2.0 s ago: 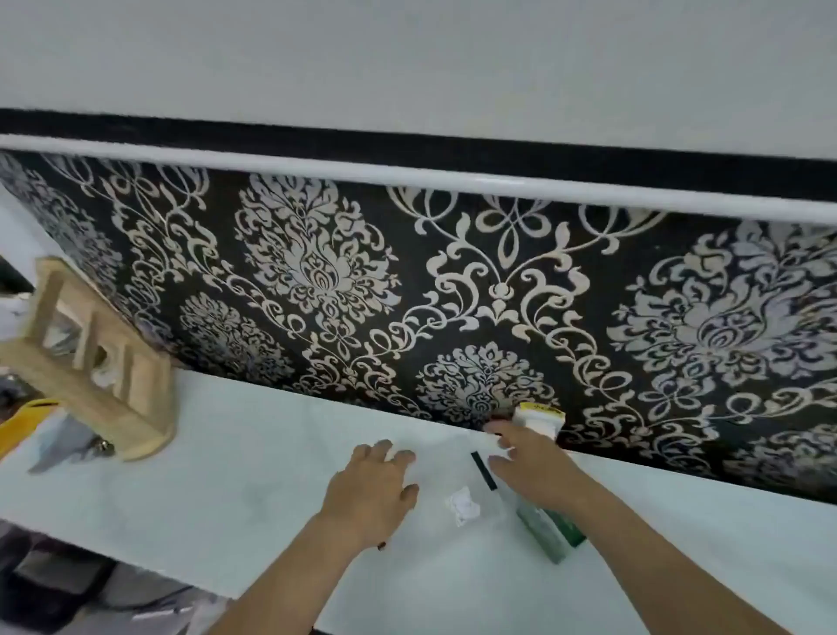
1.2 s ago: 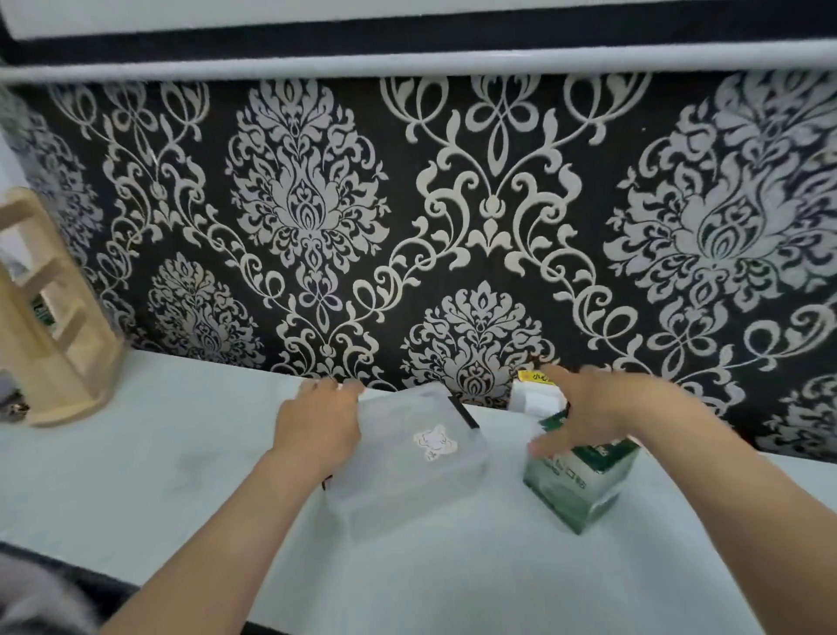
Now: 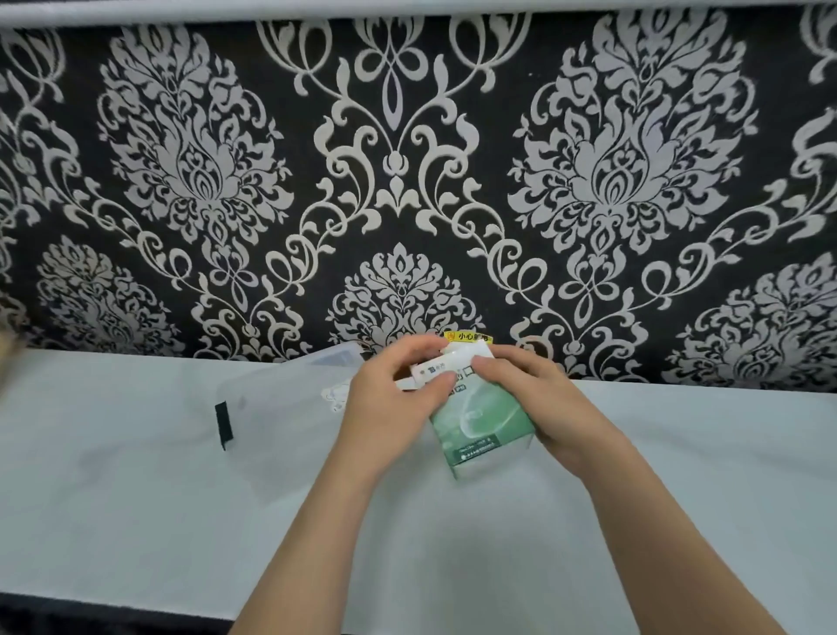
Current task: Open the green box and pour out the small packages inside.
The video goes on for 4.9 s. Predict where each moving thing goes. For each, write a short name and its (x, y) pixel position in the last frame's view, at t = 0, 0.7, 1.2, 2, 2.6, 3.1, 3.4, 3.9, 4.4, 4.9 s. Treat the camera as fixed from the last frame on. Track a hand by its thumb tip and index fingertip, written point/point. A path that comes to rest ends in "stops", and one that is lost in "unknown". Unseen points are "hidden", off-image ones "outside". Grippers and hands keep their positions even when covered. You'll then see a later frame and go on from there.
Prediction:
green bandage carton: (473, 411) (479, 430) (495, 448) (485, 422) (493, 430) (498, 437) stops
left hand: (451, 374)/(453, 346) (438, 375)/(438, 379) (443, 399)/(445, 402) (469, 420)/(454, 362) (470, 407)/(459, 377) (425, 360)/(434, 357) (499, 368)/(458, 349) (448, 385)/(446, 343) (462, 379)/(457, 383) (463, 391)/(466, 379)
right hand: (468, 365)/(463, 354) (454, 373)/(460, 375) (455, 394)/(465, 385) (476, 435)/(477, 365) (485, 443)/(481, 369) (479, 403)/(494, 358) (527, 379)/(525, 362) (515, 381)/(515, 382) (495, 381)/(509, 386) (511, 390)/(513, 380)

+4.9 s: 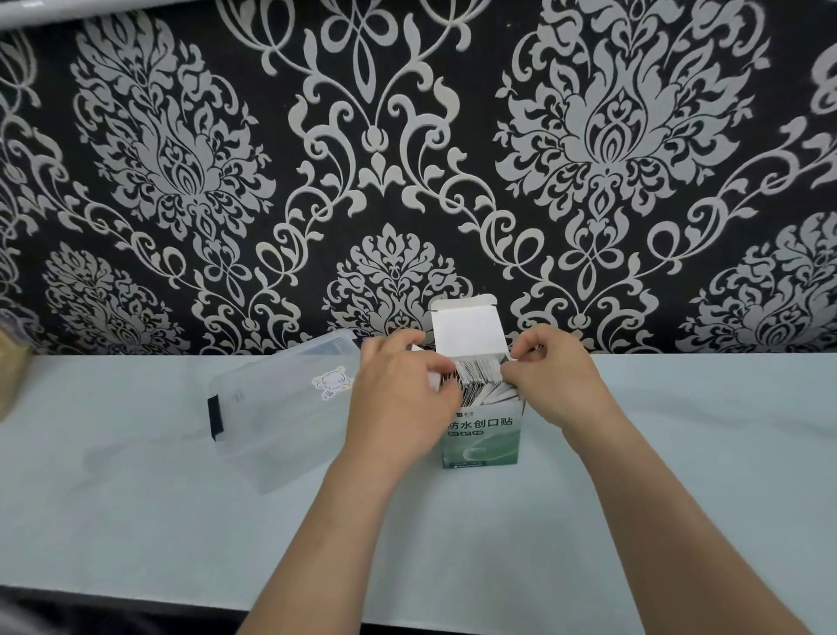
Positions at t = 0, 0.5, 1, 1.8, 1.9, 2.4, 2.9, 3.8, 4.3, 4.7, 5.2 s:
green bandage carton: (480, 415) (480, 418) (472, 406) (518, 349) (512, 348) (513, 345) (495, 362) (540, 344) (485, 360) (436, 358) (444, 363)
pile of bandage packets: (477, 385) (482, 383) (488, 367) (445, 379) (443, 410) (516, 455) stops
left hand: (453, 371)/(458, 359) (456, 375)/(443, 382) (451, 359)/(445, 359) (400, 347)/(416, 342) (407, 364)/(423, 358) (478, 395)/(486, 394) (450, 375)/(481, 376) (407, 362)/(433, 360) (465, 393)/(424, 313) (449, 394)/(423, 321) (439, 401)/(427, 327)
right hand: (507, 368)/(508, 357) (485, 366)/(480, 368) (468, 425)/(479, 357) (534, 372)/(528, 285) (536, 371)/(528, 287) (511, 359)/(535, 275) (497, 389)/(501, 294) (540, 367)/(542, 309) (489, 379)/(499, 305) (460, 342)/(467, 335) (490, 354)/(493, 369)

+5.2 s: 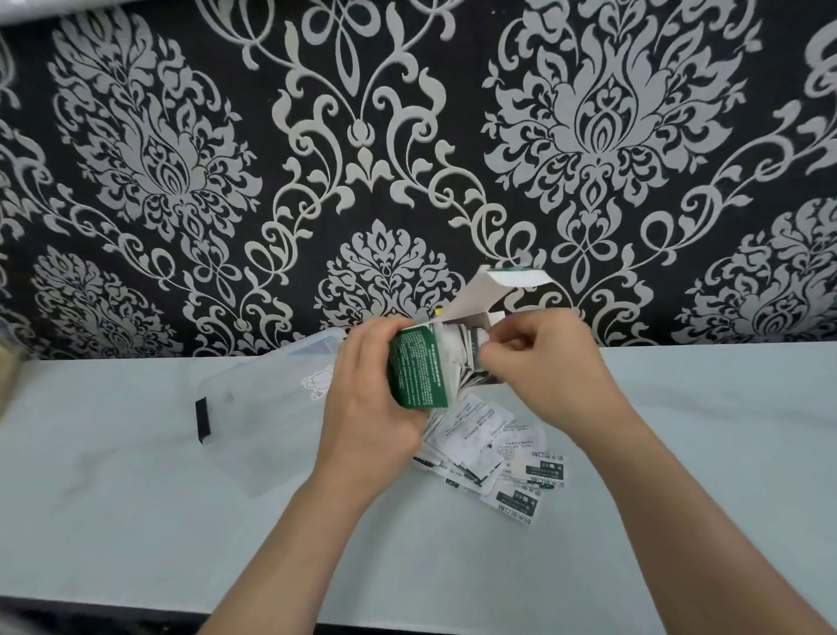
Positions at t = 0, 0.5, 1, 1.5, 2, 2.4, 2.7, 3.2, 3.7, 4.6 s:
green bandage carton: (434, 360) (427, 331) (432, 336) (487, 352) (496, 344) (499, 347) (542, 331) (544, 326) (515, 349) (502, 356)
pile of bandage packets: (487, 456) (487, 456) (487, 456) (487, 456) (487, 456) (487, 456) (487, 456) (487, 456) (506, 451) (512, 462)
left hand: (431, 399)/(416, 323) (435, 370)/(388, 306) (442, 376)/(394, 309) (489, 408)/(466, 355) (486, 361)/(485, 350) (467, 356)/(476, 355) (429, 342)/(455, 335) (429, 400)/(460, 417) (517, 508)/(523, 460) (468, 370)/(463, 363)
right hand: (481, 350)/(484, 364) (570, 369)/(593, 381) (533, 359)/(533, 364) (524, 414)/(500, 289) (500, 379)/(493, 318) (496, 390)/(477, 290) (533, 373)/(544, 310) (551, 359)/(573, 299) (543, 388)/(549, 326) (521, 398)/(518, 326)

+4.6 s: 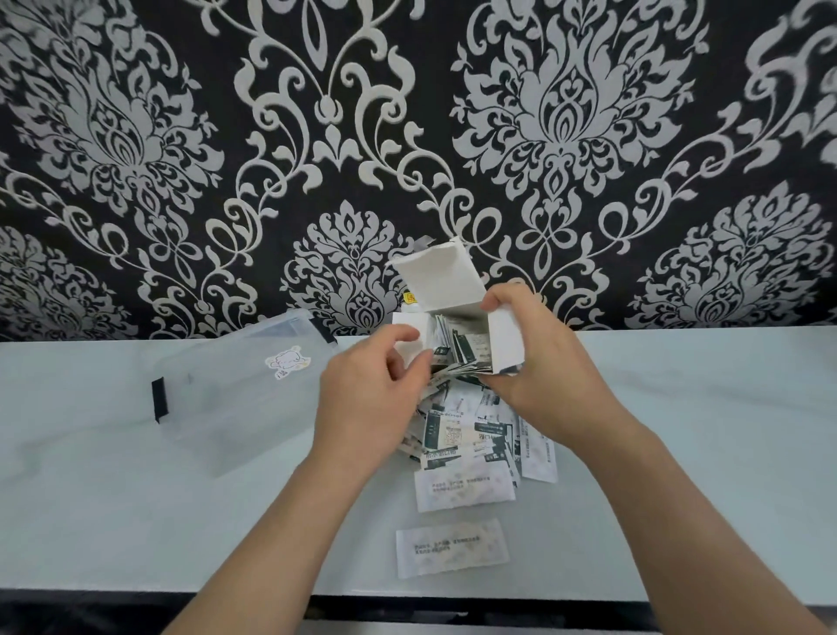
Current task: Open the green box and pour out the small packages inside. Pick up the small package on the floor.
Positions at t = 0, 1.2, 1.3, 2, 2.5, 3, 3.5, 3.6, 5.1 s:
green bandage carton: (463, 335) (501, 324) (497, 321) (550, 304) (611, 305) (596, 336) (609, 374) stops
pile of bandage packets: (471, 435) (459, 440) (460, 441) (464, 422) (463, 418) (459, 415) (463, 421) (464, 424) (458, 426)
left hand: (430, 349)/(426, 342) (423, 390)/(445, 343) (439, 402)/(444, 362) (460, 417)/(476, 350) (496, 414)/(498, 365) (494, 562)/(530, 417) (501, 479)/(500, 396) (498, 461)/(499, 401) outside
right hand: (481, 376)/(478, 305) (508, 379)/(439, 318) (498, 368)/(434, 319) (566, 368)/(510, 319) (618, 346)/(579, 265) (591, 360)/(635, 289) (613, 386)/(726, 317) (625, 378)/(746, 316) outside

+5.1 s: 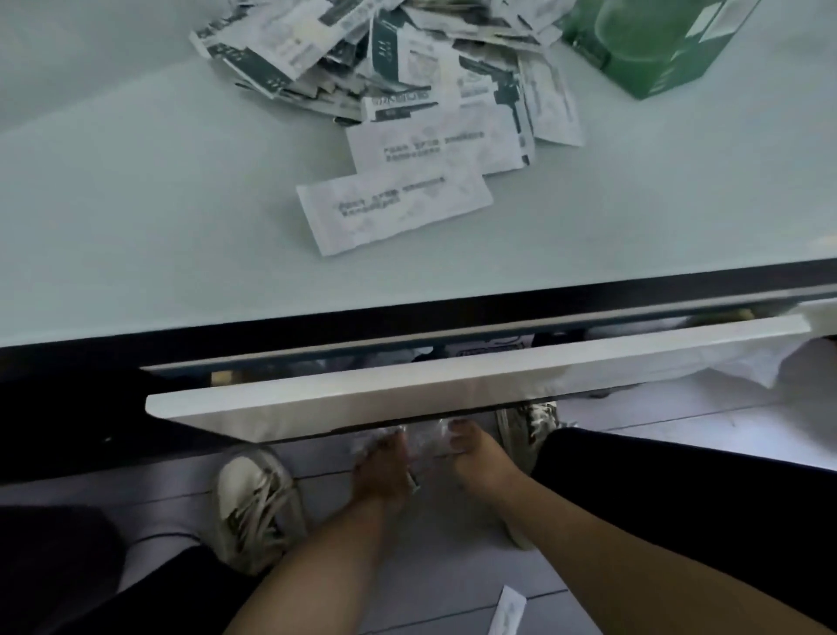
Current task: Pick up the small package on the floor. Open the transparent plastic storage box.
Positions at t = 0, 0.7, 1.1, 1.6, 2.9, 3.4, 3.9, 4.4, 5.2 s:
white and green bandage packet: (432, 439) (527, 520) (549, 488) (567, 457) hidden hidden hidden hidden hidden
white bandage packet: (507, 611) hidden hidden (567, 523) hidden hidden hidden hidden hidden
left hand: (411, 471)/(400, 436) outside/(530, 622) outside (561, 534)/(585, 516) outside outside outside unknown
right hand: (451, 454)/(436, 440) (553, 528)/(543, 512) (558, 511)/(557, 505) (579, 502)/(550, 500) outside outside outside outside outside

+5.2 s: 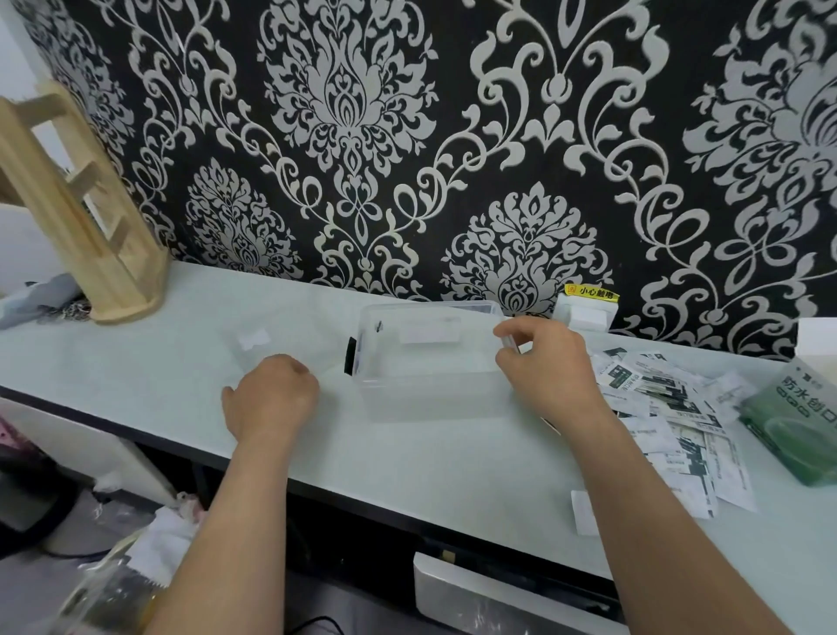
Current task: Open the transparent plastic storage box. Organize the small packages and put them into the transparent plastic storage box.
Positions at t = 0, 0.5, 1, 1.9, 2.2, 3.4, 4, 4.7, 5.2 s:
pile of bandage packets: (660, 419) (660, 419) (640, 414) (651, 408) stops
small stack of bandage packets: hidden hidden (635, 442) (642, 451) (658, 451) (632, 390) (626, 387) (685, 377) (680, 380)
white and green bandage packet: hidden hidden hidden hidden hidden hidden hidden (615, 416) (614, 349)
left hand: (290, 380)/(304, 372) (626, 427)/(634, 405) (629, 475)/(633, 423) (603, 432)/(621, 428) (592, 453)/(631, 446) (639, 425)/(654, 345) (632, 330)/(620, 341) (600, 426)/(598, 408) (602, 340)/(627, 351)
right hand: (509, 348)/(494, 327) (598, 363)/(584, 339) (673, 433)/(618, 390) (664, 481)/(689, 466) (674, 447)/(670, 449) (631, 404)/(612, 388) (622, 350)/(576, 383) (656, 394)/(668, 411) (671, 334)/(632, 359)

